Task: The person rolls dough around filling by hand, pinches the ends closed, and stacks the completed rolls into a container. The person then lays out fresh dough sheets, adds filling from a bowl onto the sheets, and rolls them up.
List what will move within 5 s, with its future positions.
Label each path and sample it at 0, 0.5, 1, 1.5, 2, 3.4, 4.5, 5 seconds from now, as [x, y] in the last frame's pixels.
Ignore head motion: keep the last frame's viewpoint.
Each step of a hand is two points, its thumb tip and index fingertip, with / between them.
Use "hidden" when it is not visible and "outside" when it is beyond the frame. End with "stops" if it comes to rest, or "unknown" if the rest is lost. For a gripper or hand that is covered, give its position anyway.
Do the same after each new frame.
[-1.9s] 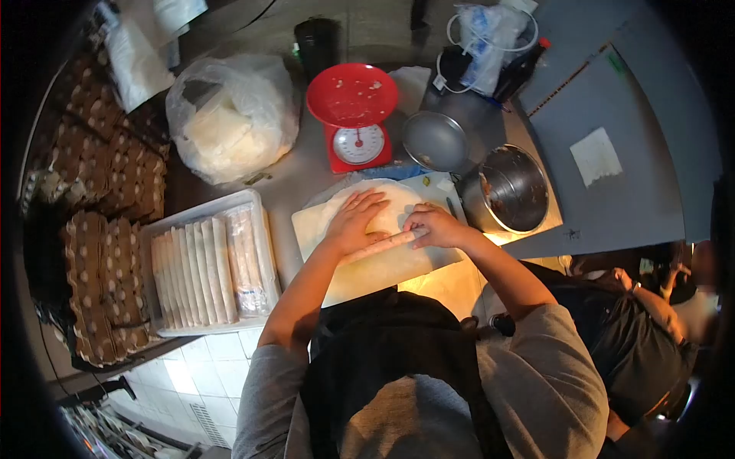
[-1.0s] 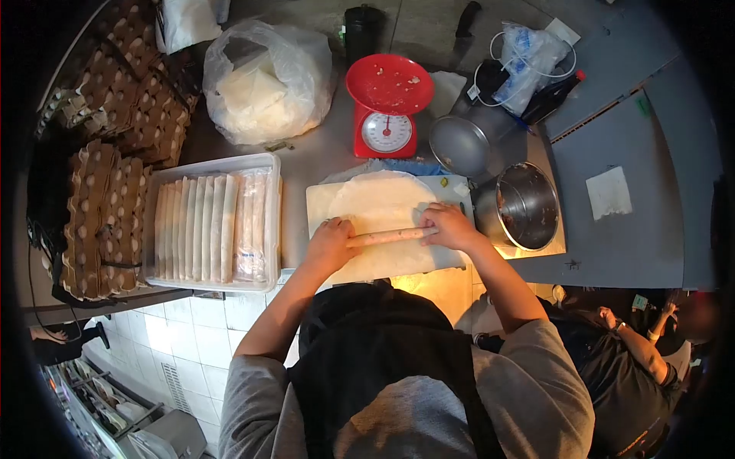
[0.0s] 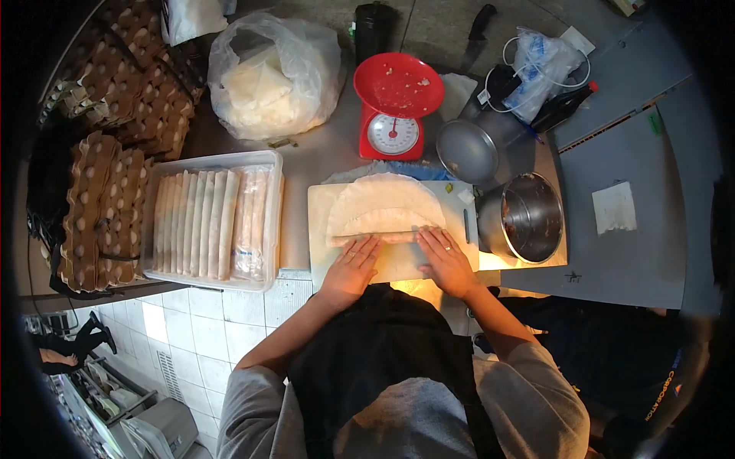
filled spring roll: [390, 238] [390, 217] [390, 204] [394, 242] [391, 228] [383, 231] stops
left hand: [374, 273]/[379, 243] [376, 244]/[383, 217] [376, 214]/[380, 201] [354, 253]/[361, 245] [382, 240]/[387, 221] [363, 243]/[361, 223] [360, 246]/[354, 230] [357, 248]/[353, 231]
right hand: [423, 267]/[420, 233] [408, 254]/[408, 218] [406, 215]/[401, 197] [431, 244]/[435, 240] [405, 242]/[402, 223] [376, 239]/[385, 215] [371, 240]/[372, 221] [357, 245]/[360, 224]

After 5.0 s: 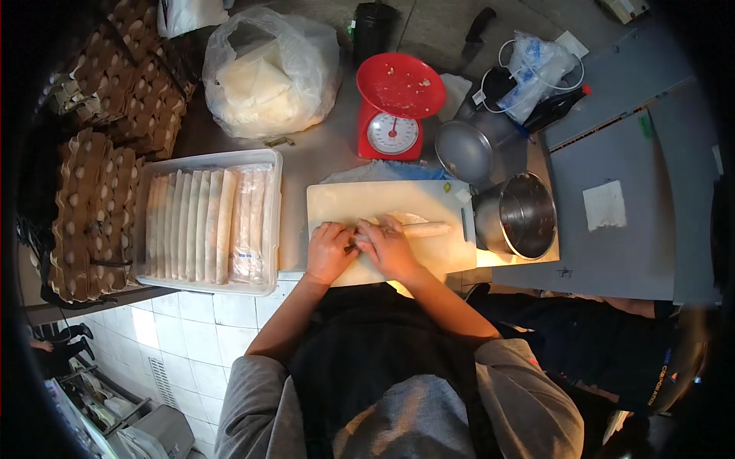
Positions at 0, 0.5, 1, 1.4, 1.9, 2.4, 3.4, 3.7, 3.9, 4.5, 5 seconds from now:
filled spring roll: [388, 233] [395, 235] [401, 235] [401, 231] [399, 238] [396, 225] [394, 215] [387, 216] [370, 220] [399, 241] [396, 239]
left hand: [358, 248]/[354, 231] [383, 254]/[386, 236] [390, 248]/[394, 237] [387, 238]/[391, 228] [392, 236]/[390, 232] [393, 194]/[393, 189] [382, 226]/[386, 215] [386, 264]/[386, 256] [370, 225]/[371, 217] [427, 239]/[408, 238] [420, 243]/[406, 239]
right hand: [359, 245]/[362, 224] [406, 240]/[414, 219] [413, 236]/[426, 214] [434, 232]/[442, 212] [419, 247]/[418, 234] [397, 239]/[394, 219] [405, 229]/[404, 206] [387, 228]/[384, 208] [382, 238]/[383, 219] [399, 299]/[405, 248] [450, 279]/[418, 238]

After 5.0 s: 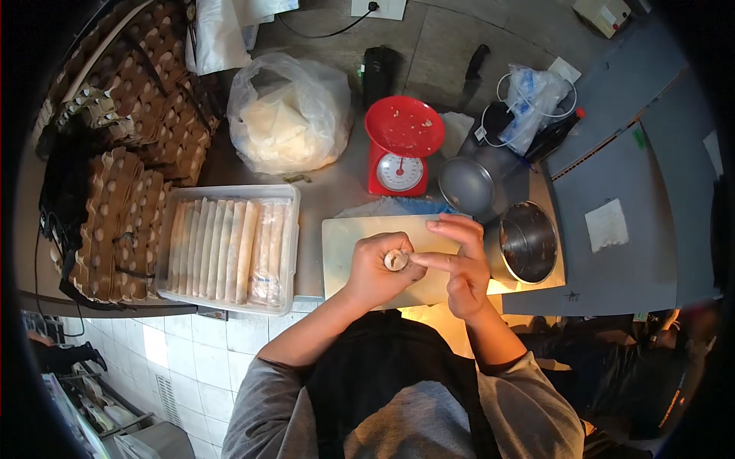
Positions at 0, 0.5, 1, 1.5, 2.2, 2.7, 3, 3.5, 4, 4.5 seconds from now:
filled spring roll: [396, 260] [416, 272] [416, 264] [419, 259] [382, 234] [396, 235] [407, 242] [414, 245] [430, 257] [446, 257]
left hand: [419, 266]/[406, 263] [445, 283]/[427, 284] [444, 276]/[428, 273] [442, 260]/[430, 256] [345, 185]/[349, 187] [422, 255]/[412, 247] [427, 251]/[419, 250] [433, 256]/[423, 254] [447, 265]/[435, 262] [467, 271]/[449, 269]
right hand: [439, 290]/[413, 258] [479, 269]/[425, 262] [462, 299]/[433, 266] [404, 296]/[420, 274] [402, 270]/[399, 241] [433, 250]/[438, 225] [411, 277]/[418, 245] [438, 277]/[434, 249] [448, 274]/[437, 253] [504, 247]/[452, 255]

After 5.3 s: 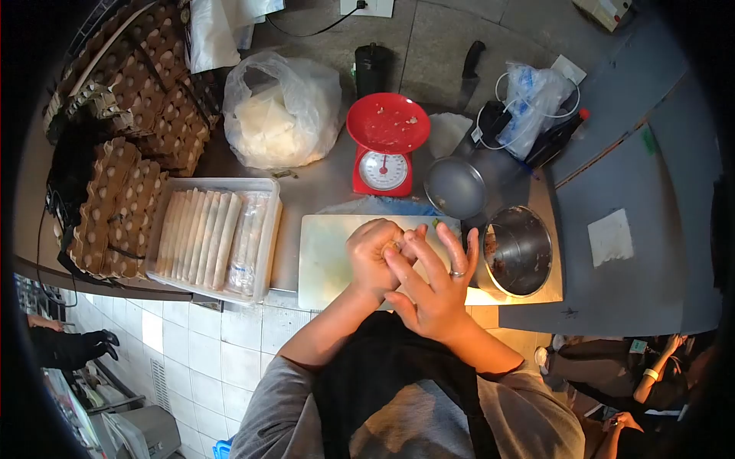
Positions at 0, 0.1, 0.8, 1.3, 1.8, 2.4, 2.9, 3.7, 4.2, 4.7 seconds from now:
filled spring roll: [396, 247] [397, 248] [374, 241] [377, 260] [316, 238] [271, 244] [266, 252] [259, 260] [265, 252] [261, 254]
left hand: [423, 231]/[395, 251] [422, 229]/[394, 250] [345, 194]/[337, 195] [330, 284]/[324, 276] [219, 285]/[213, 283] [189, 228]/[189, 221] [242, 208]/[243, 206] [234, 228]/[238, 209] [231, 256]/[235, 249] [222, 253]/[220, 249]
right hand: [387, 293]/[390, 254] [386, 290]/[391, 252] [396, 280]/[394, 245] [384, 273]/[376, 257] [289, 253]/[285, 239] [236, 241]/[248, 230] [227, 260]/[245, 230] [234, 250]/[252, 218] [244, 246]/[253, 231] [253, 252]/[256, 236]

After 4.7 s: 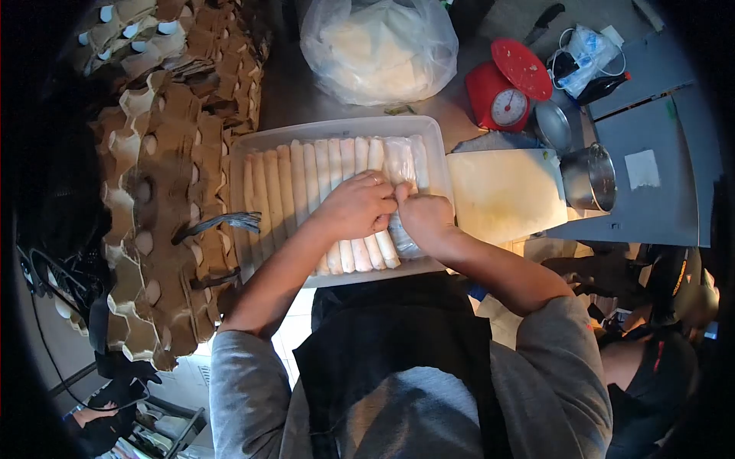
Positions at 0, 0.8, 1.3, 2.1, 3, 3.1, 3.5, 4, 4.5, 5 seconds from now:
thin round dough sheet: hidden hidden hidden hidden [461, 55] [462, 84] [537, 196] [517, 191] [524, 190] [518, 180]
thin round dough sheet: hidden hidden hidden hidden hidden hidden hidden hidden [466, 208] [435, 149]
left hand: [385, 218]/[381, 214] [382, 159]/[387, 151] [412, 161]/[422, 145] [407, 198]/[396, 152] [414, 137]/[343, 86] [447, 138]/[415, 94] [519, 173]/[516, 163] [484, 197]/[480, 190] [494, 198]/[489, 195] [478, 105]/[472, 105]
right hand: [409, 207]/[409, 186] [397, 257]/[402, 249] [423, 252]/[427, 254] [423, 92]/[416, 85] outside/[458, 1] [506, 20]/[497, 32] [575, 183]/[570, 175] [528, 195]/[528, 181] [508, 208]/[503, 195] [552, 195]/[551, 196]

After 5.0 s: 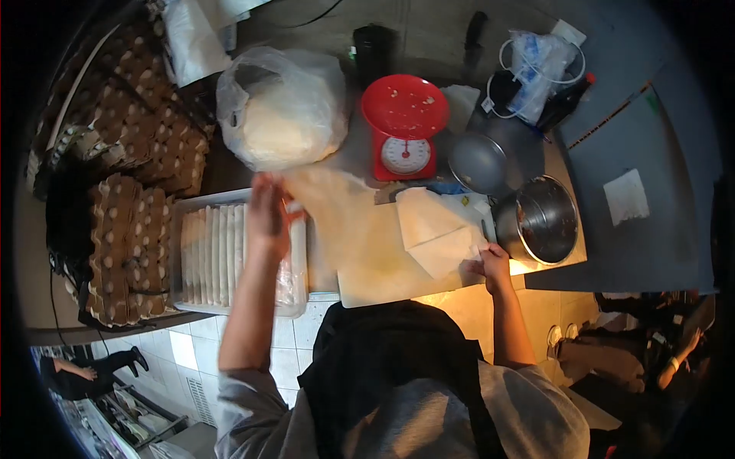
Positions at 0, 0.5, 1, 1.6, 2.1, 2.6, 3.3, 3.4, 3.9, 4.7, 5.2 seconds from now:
thin round dough sheet: [439, 232] [432, 230] [413, 259] [408, 249] [410, 250] [410, 243] stops
thin round dough sheet: [331, 207] [270, 124] stops
lump of minced filling: hidden hidden hidden hidden hidden hidden [527, 222] [529, 225] [548, 220] [417, 101] [404, 106]
left hand: [274, 175]/[281, 175] [355, 182]/[350, 161] [388, 241]/[379, 233] [362, 273]/[344, 249] [352, 256]/[355, 240] [515, 222]/[506, 204] [516, 212]/[510, 194] [516, 211]/[510, 195] [510, 207]/[503, 189] [366, 267]/[353, 246] [365, 268]/[350, 247]
right hand: [481, 247]/[478, 248] [463, 253]/[465, 248] [468, 234]/[472, 229] [452, 211]/[448, 204] [467, 236]/[460, 228] [525, 205]/[523, 210] [520, 234]/[515, 222] [521, 238]/[517, 227] [537, 231]/[538, 215] [416, 101]/[417, 81] [399, 94]/[399, 82]

